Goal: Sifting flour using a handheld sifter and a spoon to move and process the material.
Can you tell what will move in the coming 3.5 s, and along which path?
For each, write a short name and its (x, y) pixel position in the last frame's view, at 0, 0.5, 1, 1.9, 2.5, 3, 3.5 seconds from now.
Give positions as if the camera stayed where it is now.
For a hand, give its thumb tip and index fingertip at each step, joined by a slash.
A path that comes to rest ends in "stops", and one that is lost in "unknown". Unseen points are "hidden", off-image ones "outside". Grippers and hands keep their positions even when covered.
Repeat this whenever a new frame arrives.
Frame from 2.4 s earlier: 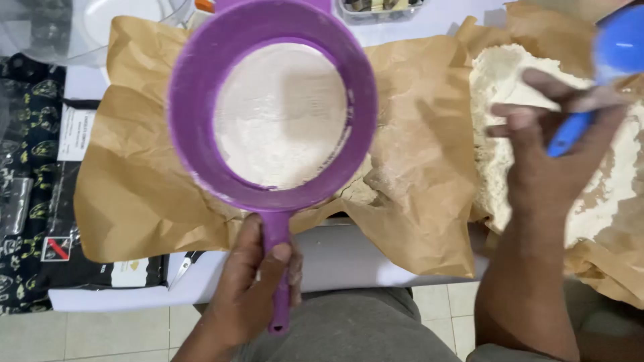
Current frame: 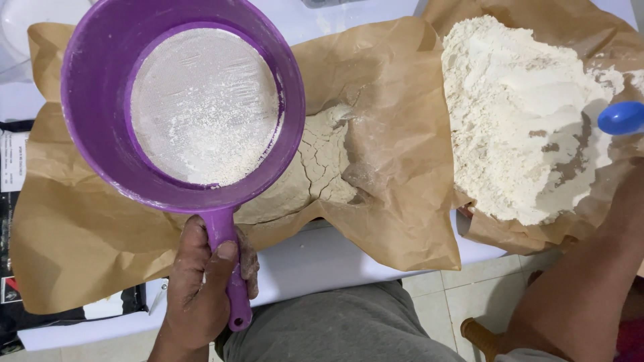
purple handheld sifter: (199, 113) (208, 109) (197, 115) (212, 125) (234, 132) (270, 144) (279, 158)
blue plastic spoon: hidden hidden (611, 87) (566, 112) (571, 114) (598, 116) hidden
left hand: (231, 244)/(234, 242) (240, 240)/(243, 237) (231, 241)/(236, 235) (243, 242)/(247, 242) (258, 247)/(262, 247) (285, 256)/(294, 241) (295, 262)/(295, 257)

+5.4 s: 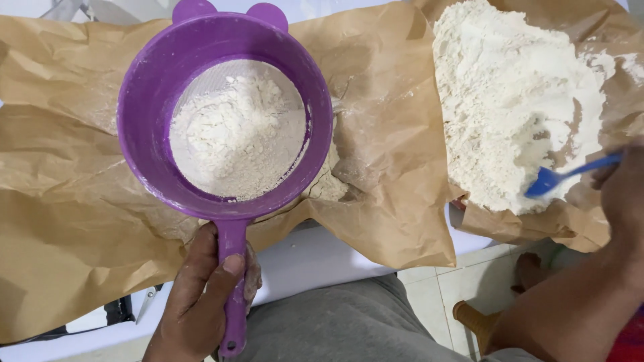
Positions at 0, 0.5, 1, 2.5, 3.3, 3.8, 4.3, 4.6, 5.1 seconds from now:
purple handheld sifter: (233, 133) (228, 139) (243, 142) (306, 156) (329, 149) (311, 144) (281, 148) (273, 147) (265, 145)
blue plastic spoon: (579, 170) (563, 145) (559, 151) hidden hidden (434, 70) (366, 104) (351, 107) (343, 98)
left hand: (236, 256)/(248, 250) (238, 261)/(249, 257) (253, 262)/(264, 252) (309, 267)/(309, 266) (329, 259)/(325, 254) (316, 257)/(316, 246) (293, 257)/(293, 253) (289, 253)/(288, 255) (282, 250)/(284, 248)
right hand: (627, 146)/(599, 147) (617, 125)/(583, 134) (605, 147)/(576, 147) unknown

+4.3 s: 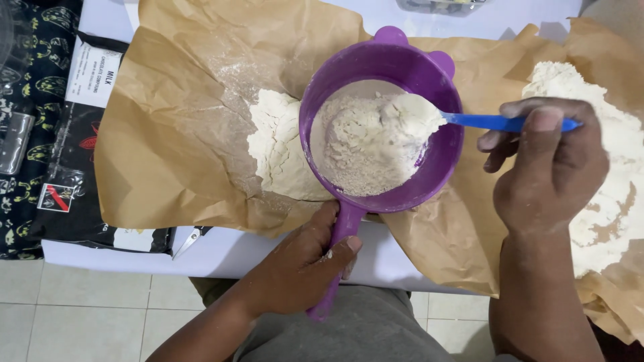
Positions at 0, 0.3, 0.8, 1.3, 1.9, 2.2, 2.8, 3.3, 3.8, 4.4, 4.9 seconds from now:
purple handheld sifter: (374, 139) (371, 135) (366, 131) (356, 124) (325, 110) (375, 139) (412, 153) (347, 122) (321, 119) stops
blue plastic spoon: (478, 121) (464, 119) (460, 110) (510, 118) (521, 119) (517, 116) (501, 118) (520, 115) (513, 112) (513, 110) (500, 112)
left hand: (357, 240)/(351, 238) (356, 236)/(349, 238) (352, 230)/(348, 231) (340, 226)/(345, 221) (316, 219)/(323, 214) (319, 243)/(342, 217) (368, 274)/(371, 250) (326, 241)/(340, 217) (294, 240)/(310, 222) (294, 240)/(310, 224) (303, 243)/(317, 218)
right hand: (548, 111)/(519, 112) (525, 138)/(502, 121) (511, 176)/(497, 148) (620, 165)/(573, 143) (623, 170)/(586, 142) (614, 178)/(577, 141) (620, 169)/(555, 165) (633, 160)/(568, 165) (616, 160)/(550, 167) (605, 164)/(552, 164) (584, 142)/(546, 158)

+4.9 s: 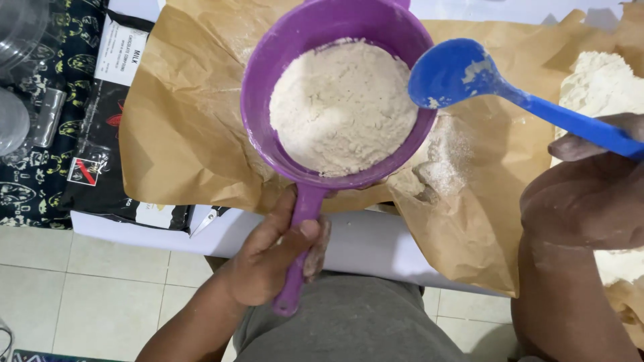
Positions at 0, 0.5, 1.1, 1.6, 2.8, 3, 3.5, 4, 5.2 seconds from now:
purple handheld sifter: (340, 109) (357, 119) (371, 134) (384, 140) (362, 131) (352, 121) (350, 114) (363, 124) (382, 127)
blue plastic spoon: (533, 105) (443, 100) (403, 118) (415, 59) (436, 91) (407, 100) (399, 122) (463, 104) (482, 89)
left hand: (317, 230)/(333, 205) (347, 237)/(353, 223) (362, 249)/(354, 243) (361, 259)/(356, 248) (345, 243)/(341, 243) (339, 236)/(338, 234) (335, 236)/(338, 227) (352, 245)/(352, 243) (343, 238)/(361, 213)
right hand: (628, 140)/(581, 156) (464, 131)/(455, 119) (384, 51)/(396, 94) outside/(464, 39) (466, 59)/(462, 59) (446, 108)/(428, 100) (456, 148)/(434, 134) (572, 135)/(543, 120) (616, 115)/(556, 109)

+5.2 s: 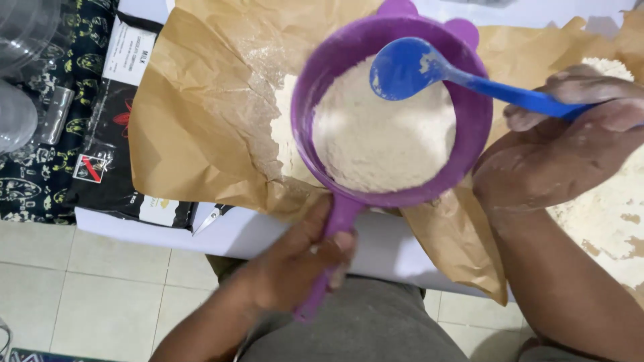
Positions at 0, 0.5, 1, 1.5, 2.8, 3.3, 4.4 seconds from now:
purple handheld sifter: (386, 126) (391, 125) (388, 130) (380, 129) (382, 138) (376, 132) (359, 126)
blue plastic spoon: (488, 88) (490, 80) (487, 79) (472, 74) (396, 95) (381, 102) (388, 89)
left hand: (347, 236)/(365, 211) (350, 239)/(362, 216) (350, 242)/(363, 218) (348, 245)/(361, 225) (367, 258)/(357, 251) (363, 248)/(356, 243) (356, 246)/(354, 230)
right hand: (623, 114)/(562, 108) (632, 97)/(571, 79) (624, 91)/(571, 78) (595, 75)/(552, 65) outside/(436, 49) (404, 17)/(424, 72) (413, 76)/(408, 68)

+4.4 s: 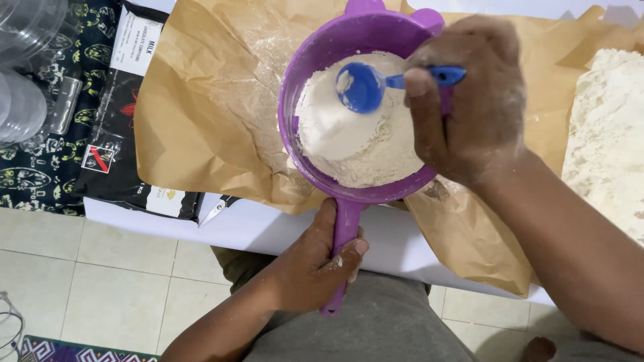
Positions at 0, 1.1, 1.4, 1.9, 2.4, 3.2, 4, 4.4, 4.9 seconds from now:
purple handheld sifter: (366, 121) (375, 115) (373, 114) (361, 108) (339, 104) (346, 118) (344, 109) (361, 123) (340, 123)
blue plastic spoon: (397, 81) (485, 80) (505, 83) (514, 70) (499, 68) (521, 66) (524, 77) (492, 71) (485, 67)
left hand: (362, 242)/(359, 226) (363, 255)/(367, 214) (363, 257)/(366, 213) (349, 255)/(362, 204) (326, 253)/(339, 195) (330, 262)/(342, 223) (331, 248)/(337, 189) (326, 260)/(335, 223) (315, 269)/(334, 214)
right hand: (423, 68)/(417, 61) (595, 94)/(551, 79) (614, 92)/(566, 82) (617, 76)/(564, 67) (609, 57)/(556, 62) (638, 54)/(575, 52) outside/(584, 73) (608, 66)/(552, 70) (597, 50)/(539, 49)

